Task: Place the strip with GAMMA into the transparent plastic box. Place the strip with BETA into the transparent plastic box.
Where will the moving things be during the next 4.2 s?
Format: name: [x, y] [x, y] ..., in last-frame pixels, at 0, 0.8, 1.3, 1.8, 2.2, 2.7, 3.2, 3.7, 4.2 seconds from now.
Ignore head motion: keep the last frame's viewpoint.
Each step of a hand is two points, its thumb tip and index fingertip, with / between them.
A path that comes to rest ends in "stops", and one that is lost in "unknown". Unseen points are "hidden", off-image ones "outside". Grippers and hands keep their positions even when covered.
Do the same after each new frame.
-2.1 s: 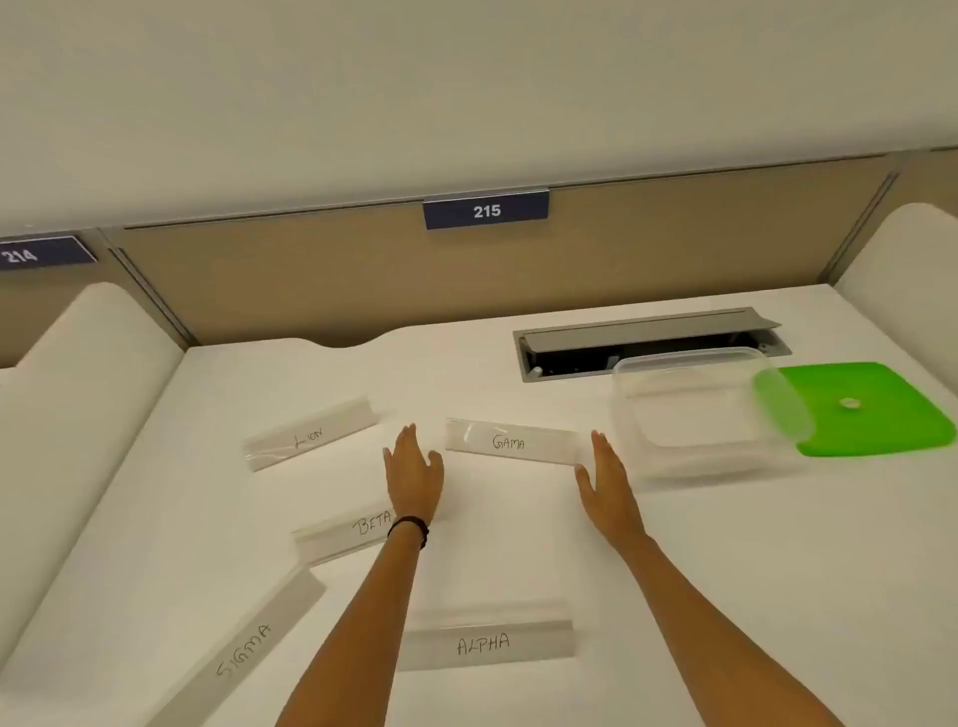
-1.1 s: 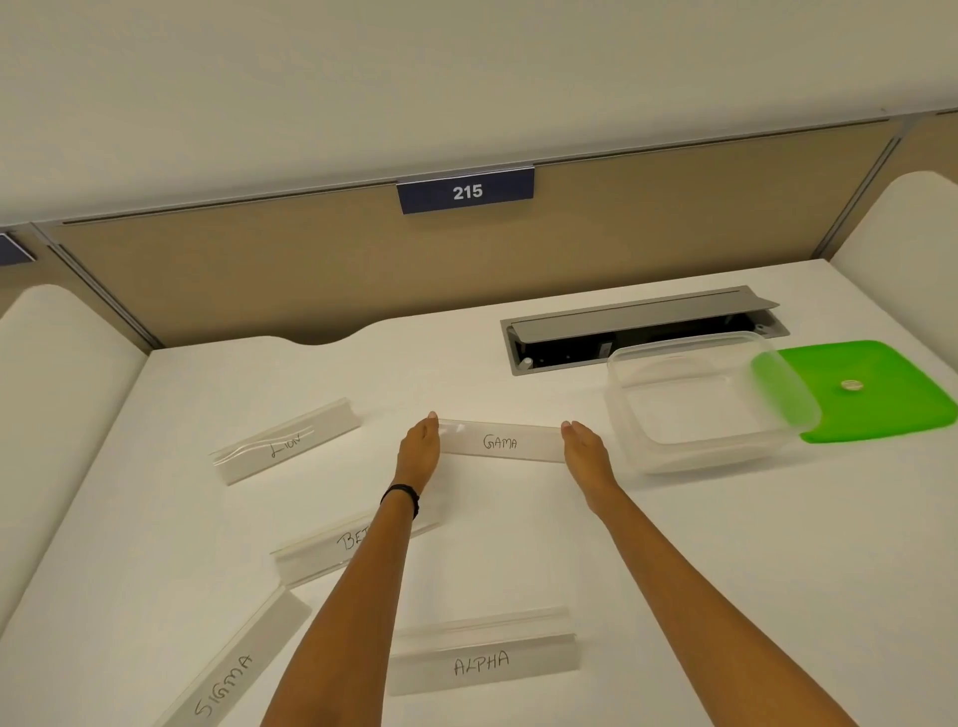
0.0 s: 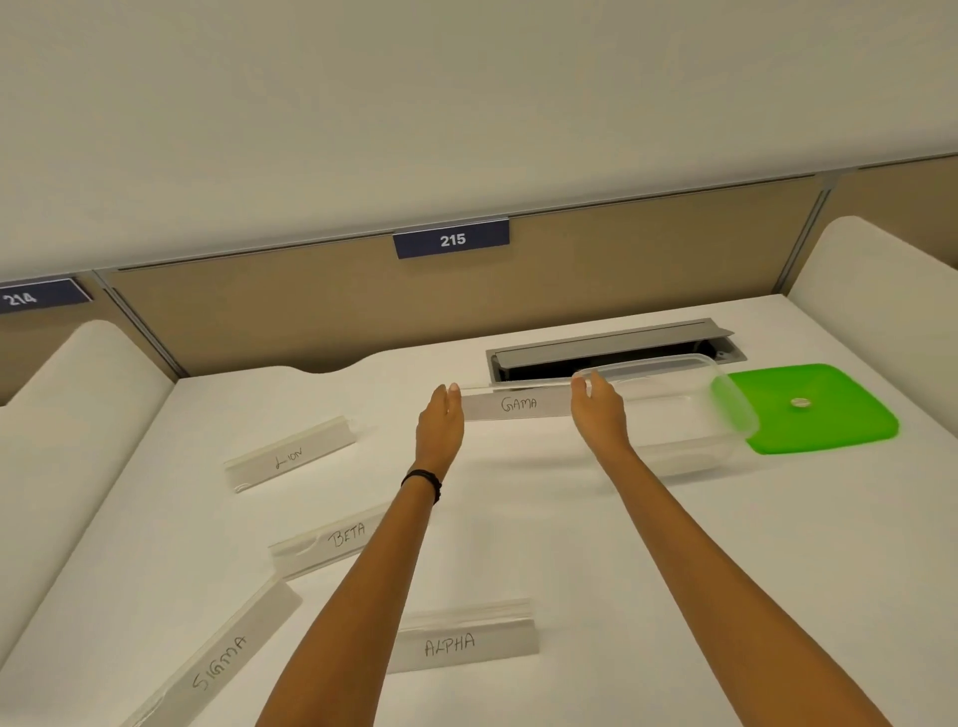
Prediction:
white strip labeled GAMA: [518, 402] [679, 394] [675, 414] [675, 437] [671, 439] [669, 441] [676, 444] hidden hidden
left hand: [455, 385]/[464, 405] [623, 388]/[599, 366] [619, 408]/[625, 409] [627, 431]/[616, 428] [620, 430]/[612, 434] [617, 425]/[613, 430] [630, 395]/[637, 409] [566, 415]/[564, 385] [392, 485]/[385, 455]
right hand: [581, 372]/[590, 369] [754, 366]/[739, 388] [730, 385]/[734, 393] [723, 408]/[722, 406] [721, 415]/[722, 411] [713, 419]/[715, 411] [711, 387]/[702, 373] [604, 388]/[607, 362] [461, 453]/[465, 426]

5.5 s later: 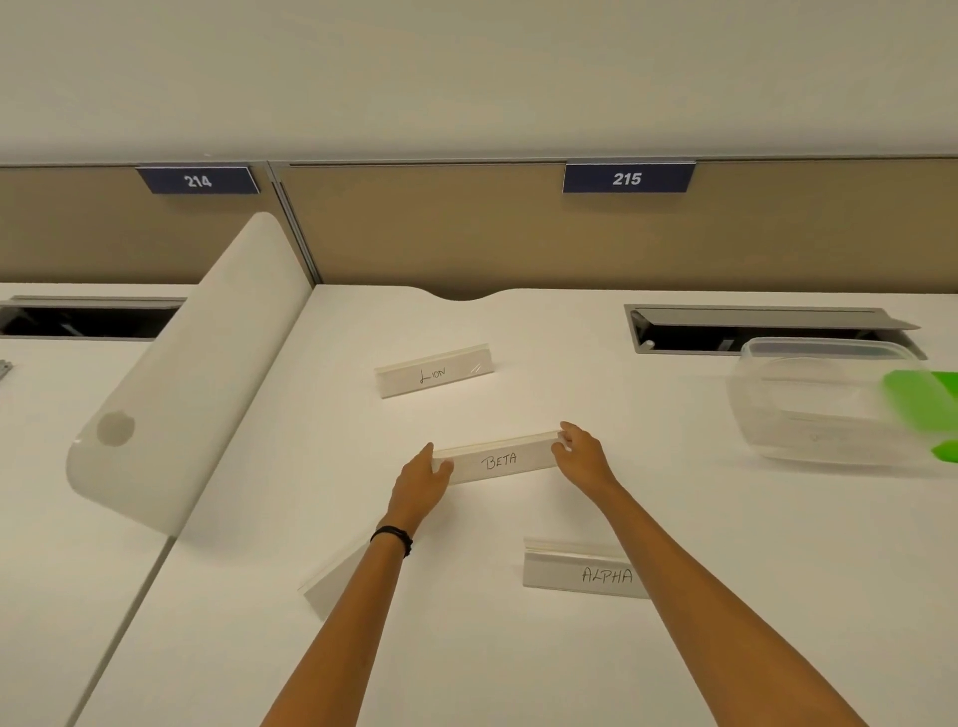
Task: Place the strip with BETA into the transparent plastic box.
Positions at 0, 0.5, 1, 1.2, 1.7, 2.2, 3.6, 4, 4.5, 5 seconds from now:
white strip labeled BETA: [500, 457] [499, 456] [527, 422] [560, 407] [686, 382] [797, 369] [840, 420] [837, 422] [837, 428] [846, 435]
left hand: [445, 462]/[438, 472] [447, 461]/[435, 455] [482, 425]/[461, 399] [516, 411]/[492, 384] [642, 387]/[622, 352] [759, 363]/[743, 328] [811, 400]/[781, 401] [804, 403]/[788, 390] [815, 395]/[789, 399] [825, 395]/[815, 420]
right hand: [561, 446]/[565, 439] [561, 441]/[561, 445] [591, 416]/[595, 398] [626, 400]/[628, 380] [769, 378]/[764, 355] [881, 370]/[873, 347] [921, 413]/[906, 407] [919, 413]/[897, 407] [917, 418]/[886, 410] [910, 417]/[876, 417]

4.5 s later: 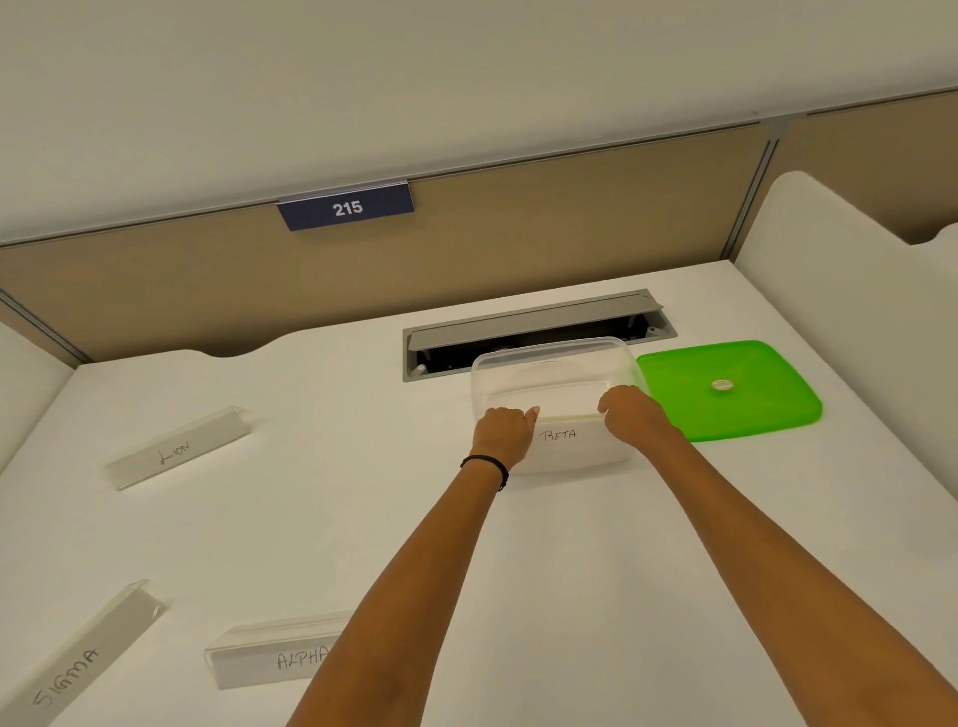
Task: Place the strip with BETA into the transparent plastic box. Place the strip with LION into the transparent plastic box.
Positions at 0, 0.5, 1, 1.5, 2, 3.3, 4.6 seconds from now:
white strip labeled BETA: [560, 433] [561, 442] [547, 449] hidden hidden hidden hidden
left hand: [521, 408]/[516, 412] [524, 408]/[519, 436] [462, 426]/[462, 403] [279, 477]/[276, 449] [110, 504]/[100, 479] [97, 484]/[80, 459] [97, 507]/[69, 472]
right hand: [622, 411]/[607, 405] [617, 411]/[598, 413] [569, 415]/[554, 377] [390, 454]/[400, 401] [257, 465]/[266, 414] [203, 429]/[233, 401] [217, 442]/[250, 416]

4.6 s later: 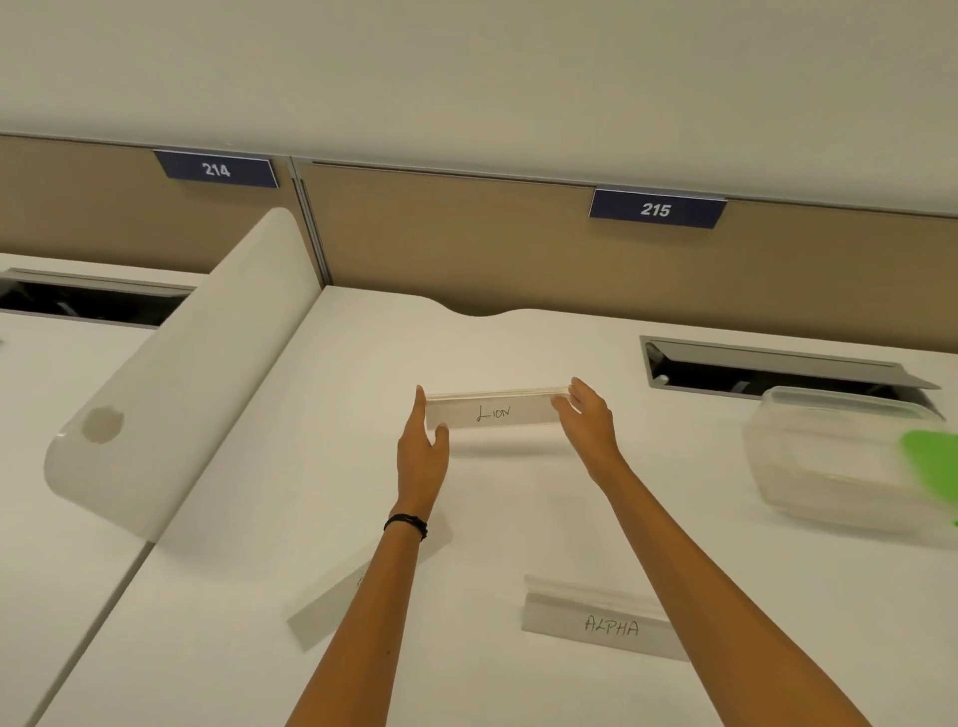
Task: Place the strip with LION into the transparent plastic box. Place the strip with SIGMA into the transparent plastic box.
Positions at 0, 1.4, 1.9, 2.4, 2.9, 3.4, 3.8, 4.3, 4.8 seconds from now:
white strip labeled LION: [495, 408] [793, 416] [892, 443] [865, 471] [856, 486] [852, 488] [851, 489] [840, 489] [840, 489]
left hand: [441, 425]/[418, 385] [746, 419]/[731, 372] [849, 438]/[833, 397] [835, 438]/[821, 429] [852, 467]/[806, 461] [851, 471]/[807, 469] [850, 470]/[805, 464] [855, 480]/[831, 450] [695, 504]/[676, 471]
right hand: [554, 398]/[568, 381] [903, 424]/[904, 405] outside outside outside/[950, 484] [951, 482]/[940, 483] [938, 468]/[927, 480] outside [819, 492]/[836, 452]

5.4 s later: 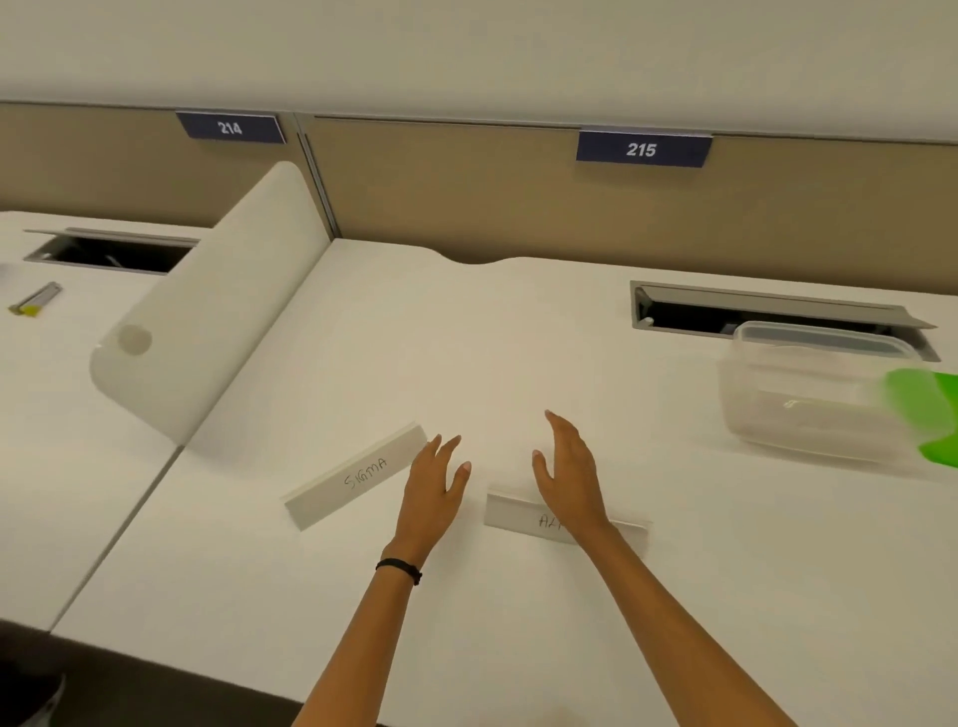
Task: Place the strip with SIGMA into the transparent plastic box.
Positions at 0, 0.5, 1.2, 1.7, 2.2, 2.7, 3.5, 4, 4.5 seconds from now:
white strip labeled SIGMA: [362, 474] [362, 474] [358, 474] [384, 455] [489, 428] [618, 416] [842, 359] [831, 370] [813, 384]
left hand: [463, 463]/[456, 435] [313, 503]/[290, 470] [302, 514]/[276, 492] [334, 490]/[304, 462] [442, 462]/[418, 418] [576, 439]/[553, 387] [783, 353]/[772, 310] [788, 363]/[769, 341] [781, 379]/[763, 362]
right hand: [537, 451]/[545, 414] [434, 455]/[437, 419] [402, 444]/[421, 415] [428, 429]/[449, 402] [542, 411]/[561, 387] [682, 413]/[698, 391] [923, 371]/[931, 360] [910, 368]/[906, 371] [877, 376]/[872, 380]

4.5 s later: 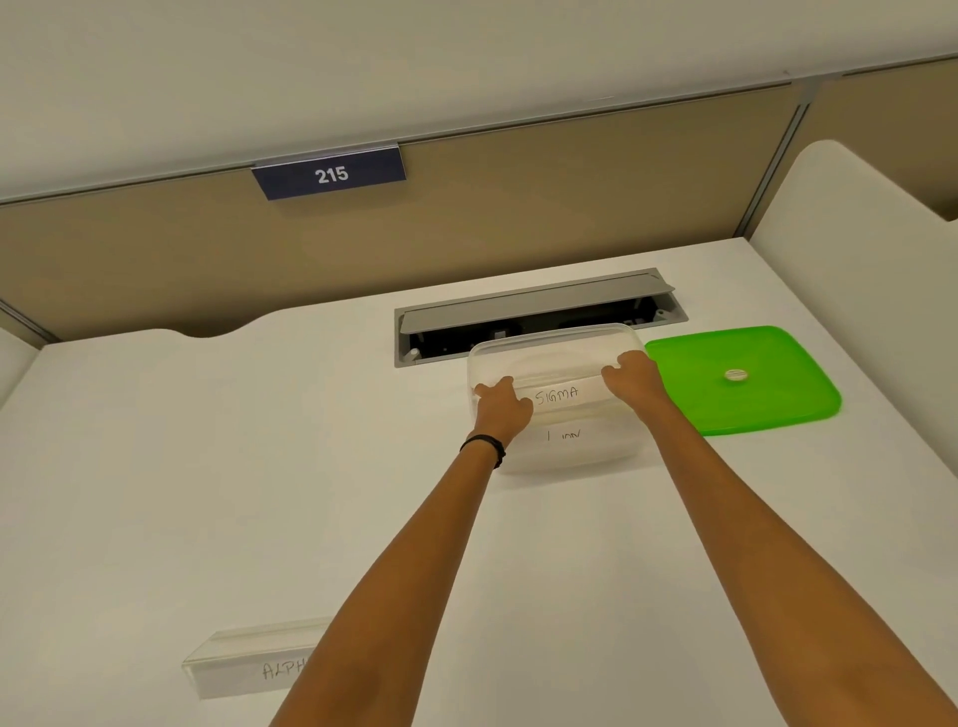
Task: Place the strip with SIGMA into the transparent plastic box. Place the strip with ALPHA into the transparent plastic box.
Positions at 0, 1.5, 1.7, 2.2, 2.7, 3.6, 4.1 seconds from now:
white strip labeled ALPHA: [284, 661] [284, 661] [284, 661] [284, 671] [272, 684] [376, 597] [451, 507]
left hand: [520, 401]/[510, 381] [225, 611]/[226, 583] [218, 641]/[212, 607] [185, 671]/[210, 650] [181, 710]/[204, 672] [296, 619]/[302, 589] [369, 529]/[370, 493]
right hand: [610, 370]/[615, 370] [367, 589]/[384, 530] [369, 622]/[387, 565] [377, 640]/[396, 613] [361, 657]/[381, 617] [460, 583]/[475, 540] [535, 499]/[542, 455]

